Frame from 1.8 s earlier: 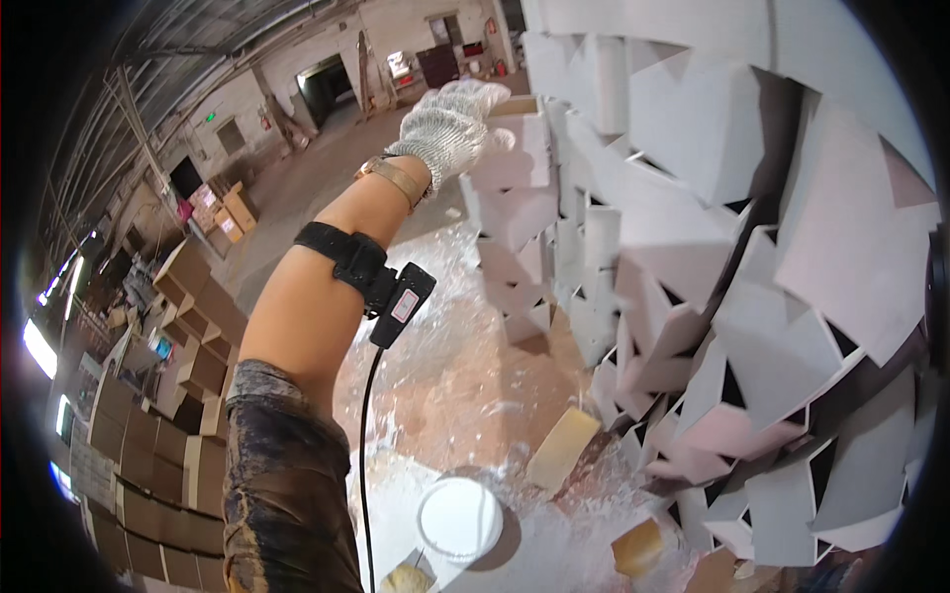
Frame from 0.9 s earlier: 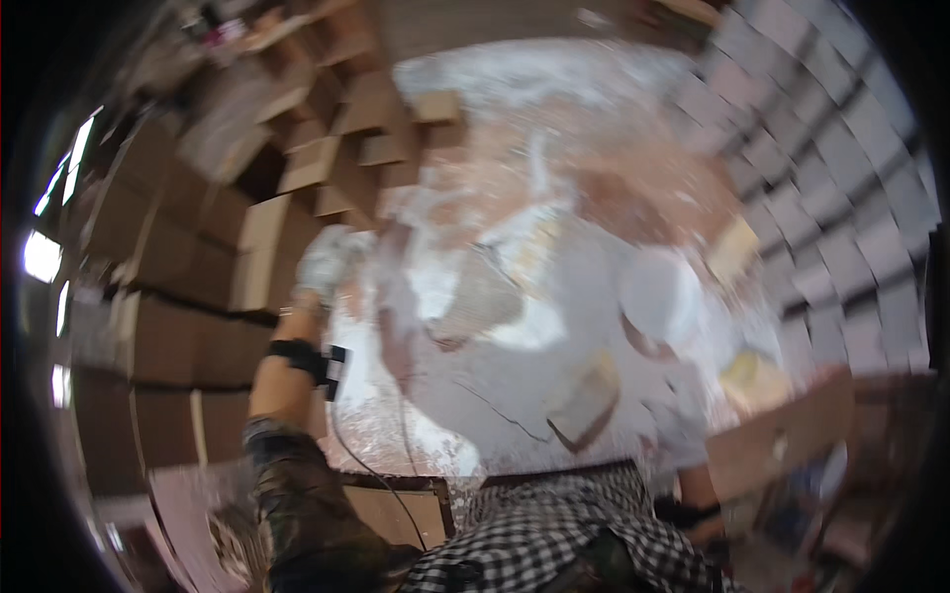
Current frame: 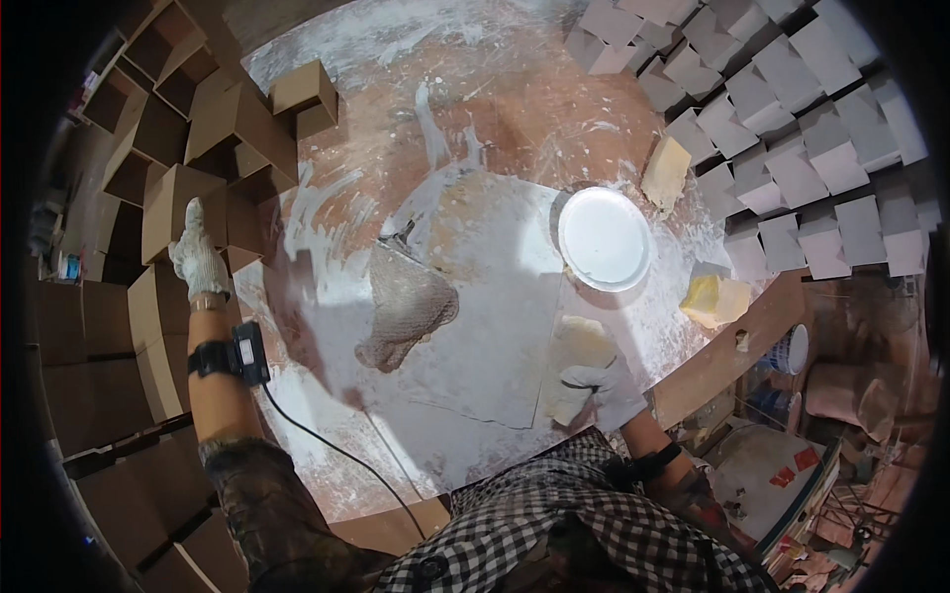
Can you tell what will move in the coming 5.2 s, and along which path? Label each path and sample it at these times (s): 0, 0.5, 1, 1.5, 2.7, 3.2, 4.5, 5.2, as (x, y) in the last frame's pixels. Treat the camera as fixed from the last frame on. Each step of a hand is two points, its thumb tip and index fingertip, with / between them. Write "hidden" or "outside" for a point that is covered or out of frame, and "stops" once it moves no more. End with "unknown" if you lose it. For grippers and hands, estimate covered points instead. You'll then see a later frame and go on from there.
small open-ended fiberboard box: (202, 216) (447, 368) (500, 405) (494, 411) (493, 392) (491, 401) (472, 403) (470, 397)
pale paint-soaked sponge: (576, 368) (595, 334) (572, 346) (571, 355) (526, 357) (530, 416) (509, 372) (523, 417)
left hand: (196, 205)/(194, 218) (436, 389)/(429, 371) (492, 419)/(480, 398) (451, 433)/(446, 404) (462, 389)/(461, 375) (443, 398)/(443, 381) (449, 426)/(451, 405) (406, 385)/(419, 354)
right hand: (568, 370)/(571, 335) (628, 333)/(612, 323) (595, 352)/(599, 325) (570, 361)/(570, 335) (515, 350)/(521, 338) (544, 417)/(520, 417) (493, 348)/(489, 337) (532, 432)/(518, 439)

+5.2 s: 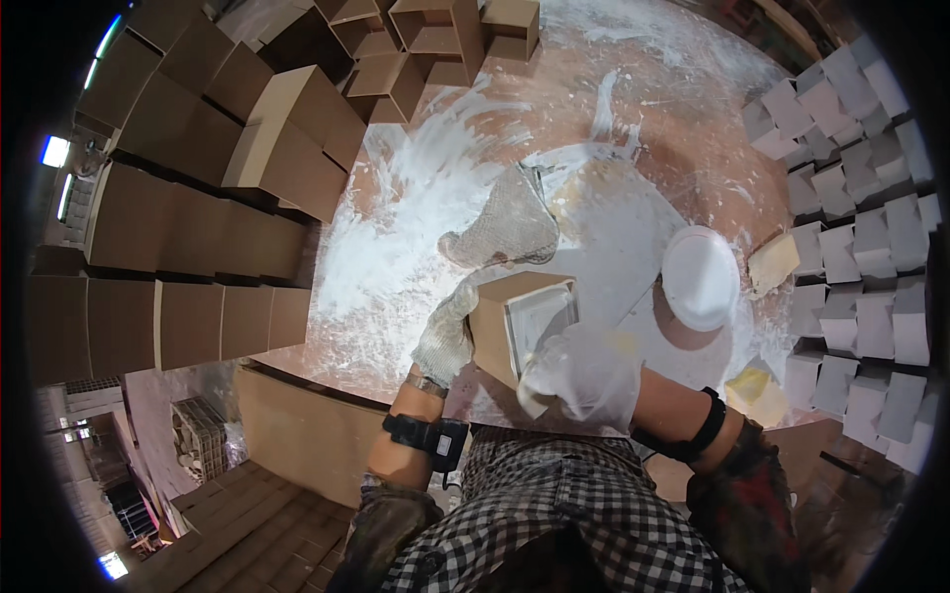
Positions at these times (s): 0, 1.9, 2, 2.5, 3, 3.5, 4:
small open-ended fiberboard box: (520, 326) (528, 300) (530, 299) (522, 299) (531, 302) (544, 302) (531, 300)
pale paint-soaked sponge: (546, 381) (616, 323) (609, 308) (567, 292) (574, 281) (589, 295) (595, 323)
left hand: (468, 287)/(492, 273) (476, 248)/(503, 255) (475, 247)/(502, 252) (476, 249)/(500, 252) (489, 250)/(507, 252) (512, 252)/(518, 250) (490, 251)/(506, 251)
right hand: (551, 393)/(536, 390) (618, 302)/(622, 292) (611, 287)/(619, 272) (571, 304)/(561, 291) (586, 291)/(576, 286) (588, 304)/(590, 298) (599, 306)/(597, 288)

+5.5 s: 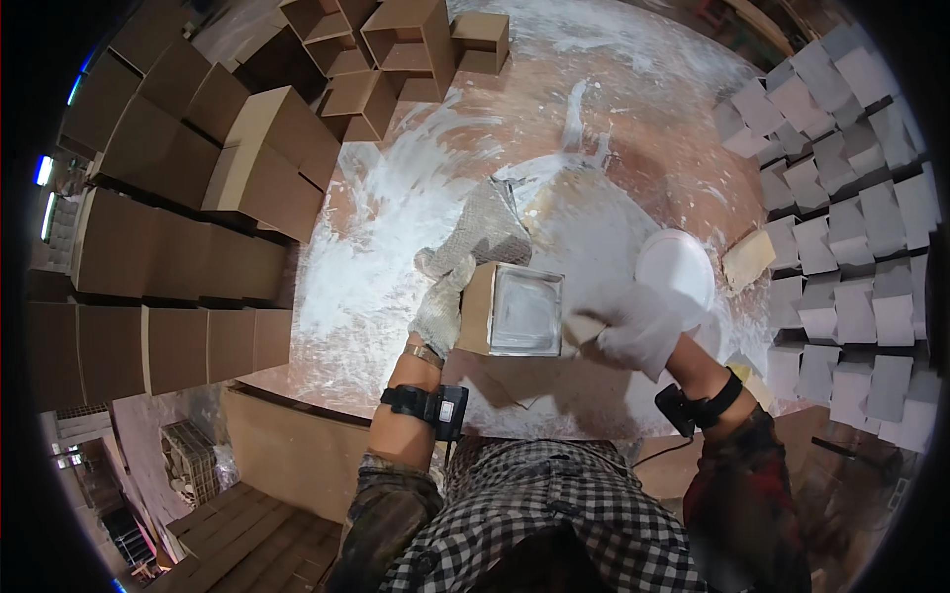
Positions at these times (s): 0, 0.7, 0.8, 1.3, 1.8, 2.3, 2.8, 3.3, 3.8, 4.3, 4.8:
small open-ended fiberboard box: (511, 310) (523, 308) (523, 306) (523, 309) (527, 307) (525, 310) (547, 308) (566, 298) (544, 302) (555, 327) (542, 330)
pale paint-soaked sponge: (585, 329) (594, 361) (602, 364) (567, 316) (593, 297) (572, 345) (585, 363) (587, 360) (588, 357) (590, 354) (594, 349)
left hand: (465, 259)/(481, 257) (488, 258)/(499, 257) (489, 257)/(498, 255) (516, 257)/(513, 254) (500, 258)/(502, 257) (498, 255)/(503, 254) (531, 255)/(529, 253) (543, 244)/(543, 242) (501, 280)/(515, 278) (548, 359)/(546, 341) (540, 360)/(542, 348)
right hand: (589, 339)/(577, 317) (590, 376)/(579, 362) (599, 359)/(591, 342) (560, 295)/(561, 285) (601, 293)/(585, 285) (579, 329)/(575, 315) (588, 349)/(595, 323) (581, 316)/(577, 300) (513, 307)/(505, 288) (600, 378)/(593, 353) (606, 363)/(598, 356)

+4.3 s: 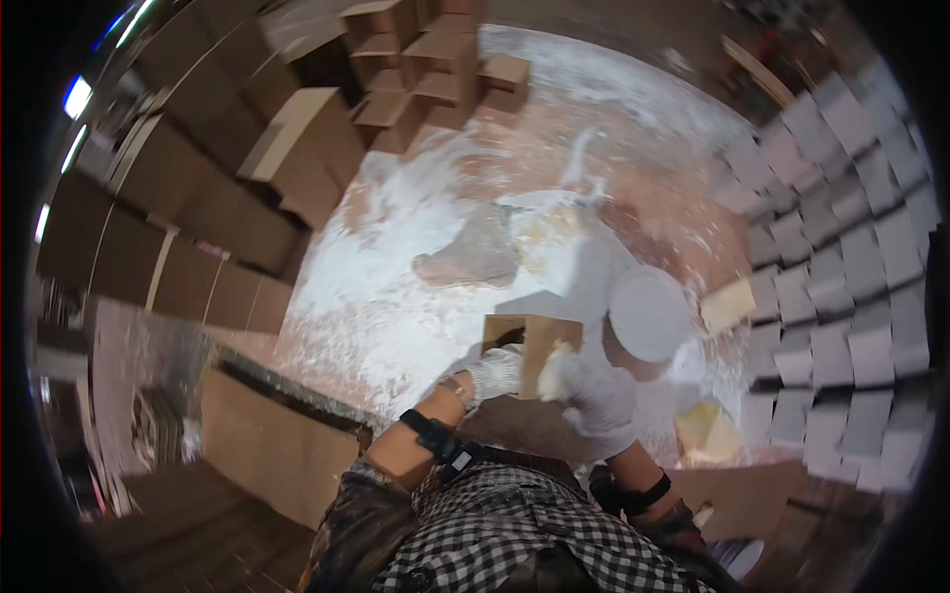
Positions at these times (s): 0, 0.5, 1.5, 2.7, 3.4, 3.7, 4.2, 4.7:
small open-ended fiberboard box: (531, 353) (519, 355) (523, 360) (520, 369) (517, 365) (539, 366) (521, 381) (512, 361)
pale paint-soaked sponge: (558, 374) (563, 373) (645, 357) (563, 371) (563, 362) (538, 417) (539, 443) (534, 420)
right hand: (565, 398)/(560, 371) (573, 387)/(566, 380) (644, 366)/(644, 355) (558, 383)/(560, 365) (571, 377)/(564, 360) (548, 428)/(535, 397) (544, 449)/(549, 425) (543, 418)/(539, 416)

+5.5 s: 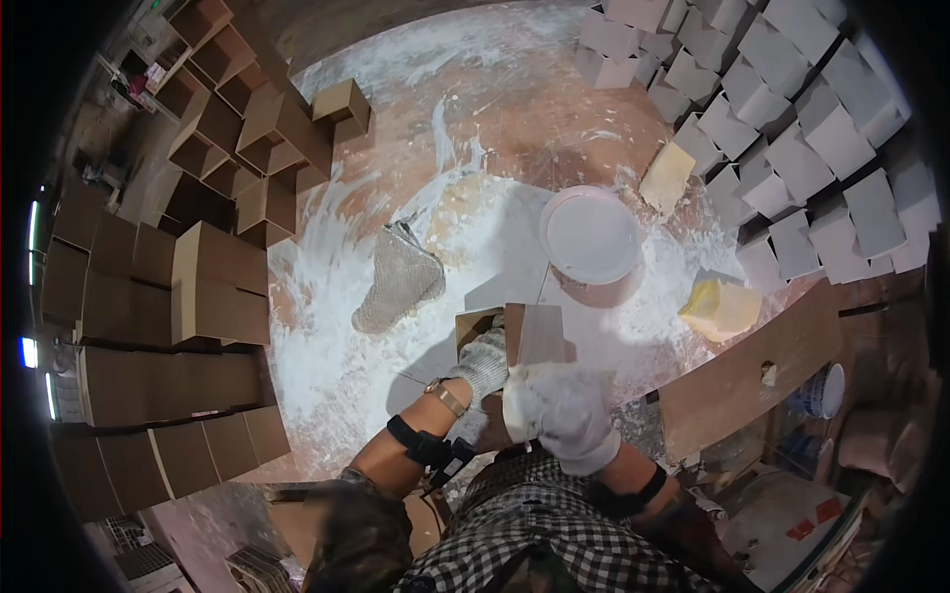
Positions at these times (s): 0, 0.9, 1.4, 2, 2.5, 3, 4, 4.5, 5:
small open-ended fiberboard box: (512, 341) (524, 336) (505, 322) (516, 338) (524, 336) (542, 330) (514, 321) stops
pale paint-soaked sponge: (524, 400) (543, 407) (539, 307) (552, 369) (539, 393) (561, 397) (556, 320) (549, 289) (523, 265)
left hand: (514, 361)/(511, 340) (542, 352)/(534, 339) (510, 340)/(509, 323) (522, 344)/(521, 331) (532, 351)/(526, 339) (561, 343)/(553, 337) (526, 334)/(514, 322) (518, 335)/(509, 327) (523, 335)/(516, 320)
right hand: (531, 397)/(521, 392) (554, 406)/(538, 400) (548, 320)/(535, 297) (557, 364)/(552, 365) (546, 387)/(530, 379) (583, 402)/(562, 396) (568, 330)/(555, 325) (547, 302)/(543, 299) (534, 287)/(525, 279)

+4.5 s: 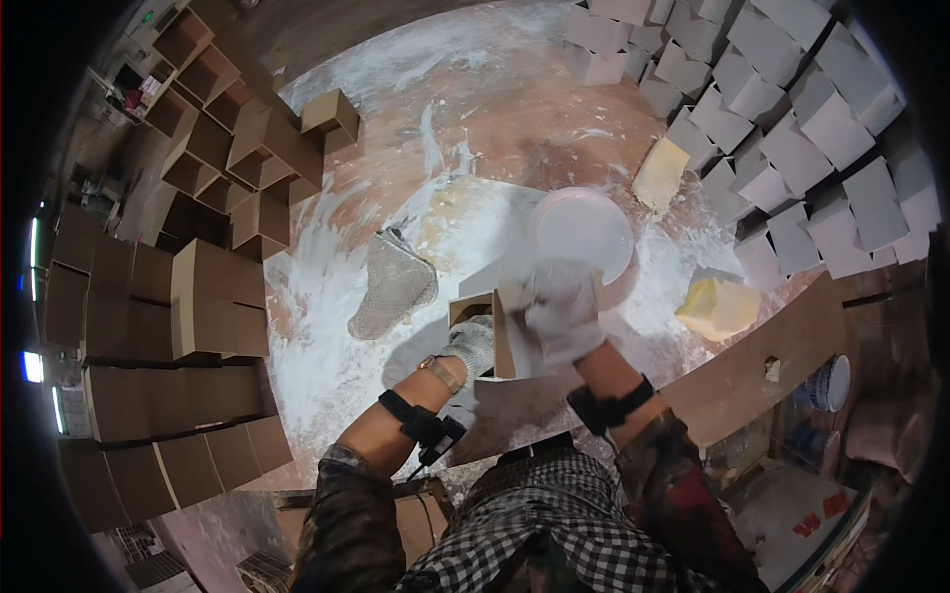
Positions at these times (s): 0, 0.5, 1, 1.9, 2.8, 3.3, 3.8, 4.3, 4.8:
small open-ended fiberboard box: (502, 332) (498, 333) (498, 333) (477, 339) (470, 327) (460, 324) (429, 332) (486, 340) (470, 342)
pale paint-soaked sponge: (522, 299) (493, 278) (550, 375) (501, 298) (552, 299) (574, 418) (602, 382) (627, 319) (645, 330)
bright yellow sponge chunk: (717, 307) (717, 307) (717, 307) (717, 307) (717, 307) (717, 307) (717, 307) (717, 307) (694, 287)
left hand: (503, 343)/(494, 335) (507, 343)/(500, 328) (502, 339)/(492, 333) (480, 340)/(479, 326) (451, 338)/(463, 326) (444, 339)/(448, 323) (416, 323)/(425, 307) (509, 356)/(486, 337) (465, 377)/(460, 357)
right hand: (522, 312)/(517, 310) (508, 299)/(498, 292) (560, 387)/(542, 375) (497, 315)/(494, 295) (548, 310)/(537, 296) (561, 422)/(557, 420) (598, 393)/(593, 372) (626, 330)/(628, 287) (692, 300)/(712, 265)

